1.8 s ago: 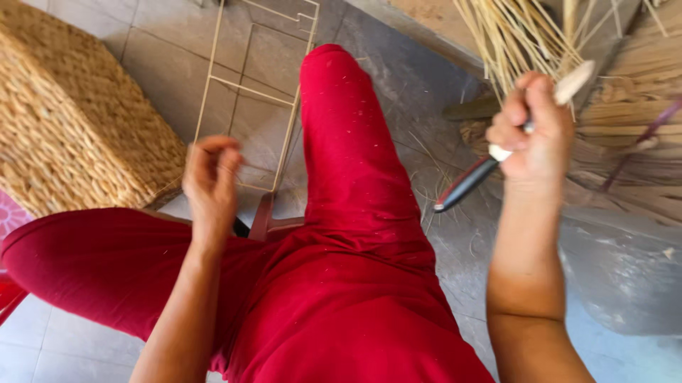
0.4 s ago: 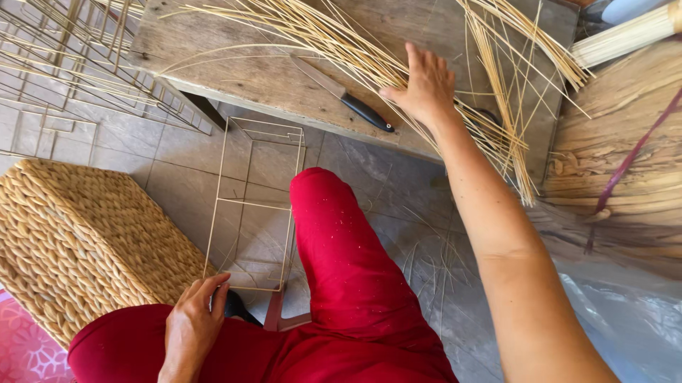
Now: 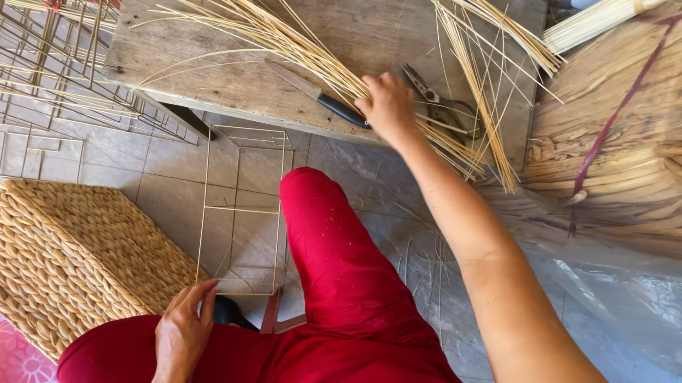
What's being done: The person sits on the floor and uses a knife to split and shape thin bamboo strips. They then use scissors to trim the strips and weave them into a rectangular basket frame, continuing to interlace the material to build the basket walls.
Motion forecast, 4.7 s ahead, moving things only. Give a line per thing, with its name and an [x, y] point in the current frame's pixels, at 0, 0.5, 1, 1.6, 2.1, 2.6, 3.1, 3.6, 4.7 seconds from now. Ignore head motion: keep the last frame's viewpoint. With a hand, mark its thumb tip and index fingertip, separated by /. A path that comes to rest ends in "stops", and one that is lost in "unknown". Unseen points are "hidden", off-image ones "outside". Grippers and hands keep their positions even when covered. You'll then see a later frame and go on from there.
dark metal scissors: [437, 102] [434, 83] [519, 37] [309, 270] [236, 294] [173, 345] [135, 356] [103, 348] hidden
large bundle of thin bamboo strips: [341, 77] [342, 59] stops
small bundle of thin bamboo strips: [476, 96] [476, 96] [476, 96] [477, 94] [494, 134] [467, 67] [449, 121] hidden hidden
left hand: [212, 291]/[212, 282] [210, 293]/[209, 283] [220, 278]/[214, 263] [310, 277]/[312, 248] [231, 305]/[239, 276] [185, 344]/[191, 316] [163, 344]/[177, 315] [132, 352]/[161, 325] outside
right hand: [363, 95]/[370, 77] [424, 78]/[433, 66] outside/[549, 5] [476, 125]/[484, 106] [499, 150]/[507, 140] [476, 111]/[484, 97] [338, 225]/[329, 213] [311, 218]/[309, 211] [46, 210]/[78, 190]

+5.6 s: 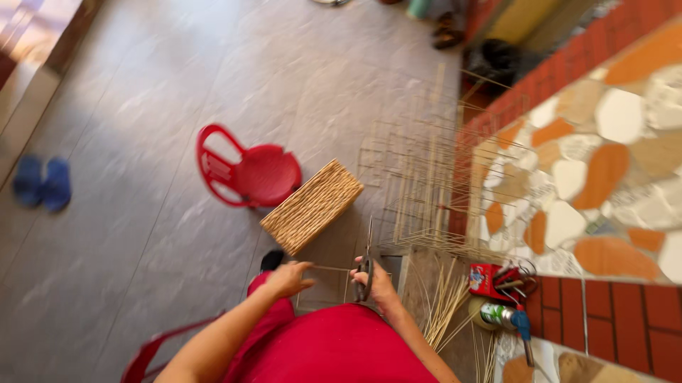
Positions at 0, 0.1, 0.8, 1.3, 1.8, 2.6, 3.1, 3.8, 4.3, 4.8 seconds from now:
dark metal scissors: [367, 264] [357, 265] [207, 172] [81, 143] outside outside outside outside outside outside
left hand: [317, 284]/[312, 265] [292, 305]/[281, 287] [186, 243]/[177, 231] [23, 229]/[29, 229] outside outside outside outside outside outside
right hand: [355, 276]/[355, 261] [351, 278]/[348, 264] [202, 184]/[202, 173] [78, 147]/[80, 150] outside outside outside outside outside outside

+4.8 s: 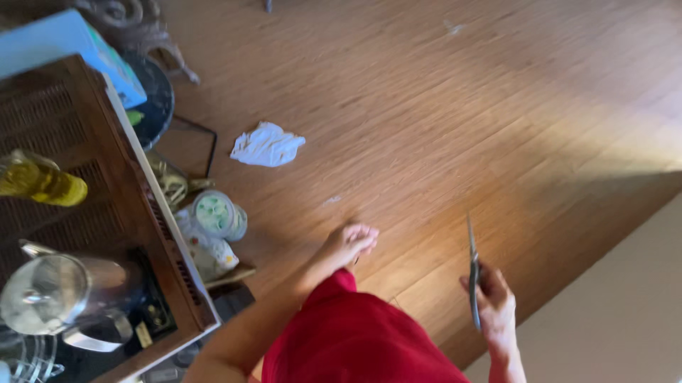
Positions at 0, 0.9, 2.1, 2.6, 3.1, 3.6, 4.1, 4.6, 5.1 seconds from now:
dark metal scissors: [473, 270] [622, 102] outside outside outside outside outside outside outside
left hand: [373, 237]/[375, 234] [548, 64]/[546, 70] outside outside outside outside outside outside outside
right hand: [464, 280]/[476, 262] [613, 99]/[624, 99] outside outside outside outside outside outside outside

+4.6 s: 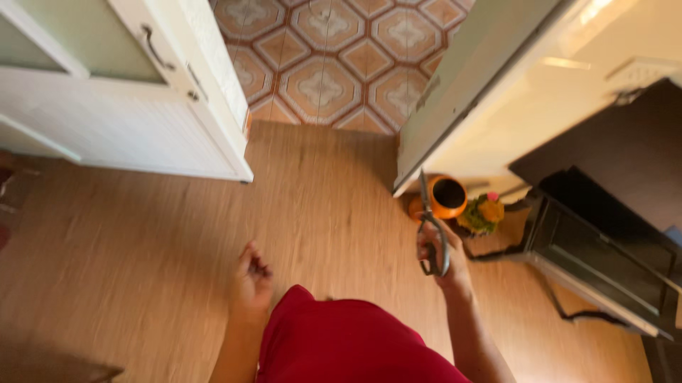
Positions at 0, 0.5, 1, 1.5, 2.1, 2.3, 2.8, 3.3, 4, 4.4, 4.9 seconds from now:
dark metal scissors: [430, 223] [405, 77] [430, 8] outside outside outside outside outside outside outside outside
left hand: [248, 251]/[252, 246] [275, 76]/[280, 74] outside outside outside outside outside outside outside outside outside
right hand: [428, 226]/[418, 219] [403, 74]/[398, 77] [427, 3]/[423, 9] outside outside outside outside outside outside outside outside

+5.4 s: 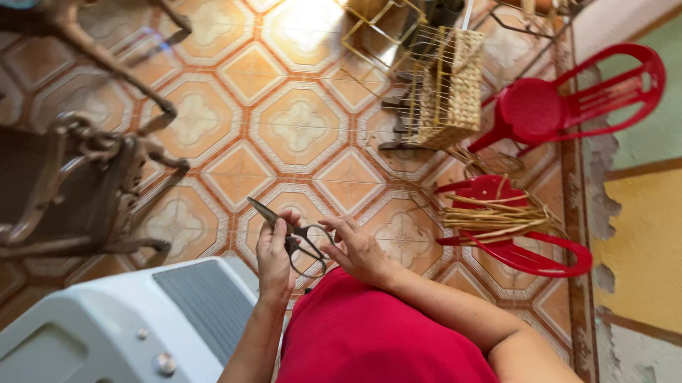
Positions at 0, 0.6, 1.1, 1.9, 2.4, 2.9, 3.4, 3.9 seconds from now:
dark metal scissors: [290, 233] [427, 162] [496, 86] [542, 8] outside outside outside outside
partly woven basket with yellow wire frame: [445, 87] [445, 87] [445, 87] [445, 87] [445, 87] [445, 87] [453, 93] [447, 106]
left hand: [281, 220]/[289, 213] [411, 162]/[412, 152] [446, 93]/[449, 93] outside outside outside [476, 72]/[464, 76] [448, 107]/[426, 111]
right hand: [320, 249]/[318, 219] [430, 176]/[421, 161] [483, 109]/[490, 95] [539, 24]/[529, 19] [544, 0]/[529, 0] outside outside [480, 12]/[475, 7]

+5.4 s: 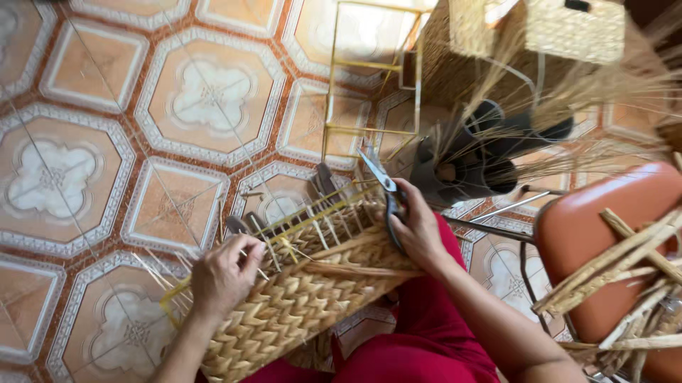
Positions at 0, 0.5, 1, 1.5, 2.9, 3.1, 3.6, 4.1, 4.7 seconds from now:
dark metal scissors: [388, 194] [549, 239] [595, 265] [613, 288] stops
partly woven basket with yellow wire frame: [293, 287] [287, 269] [285, 272] [300, 270] [325, 294] [332, 311] [339, 323] [338, 323] [335, 315]
left hand: [259, 245]/[254, 248] [264, 290]/[260, 281] [284, 357]/[284, 347] outside [320, 282]/[313, 287] [331, 313]/[326, 318] [353, 345]/[342, 338] [359, 313]/[358, 310] [363, 314]/[365, 316]
right hand: [387, 213]/[397, 180] [529, 224]/[540, 211] [568, 258]/[581, 260] [489, 304]/[497, 288] [448, 264]/[439, 254] [448, 280]/[440, 273] [476, 289]/[473, 284] [422, 340]/[425, 335] [382, 303]/[378, 292]

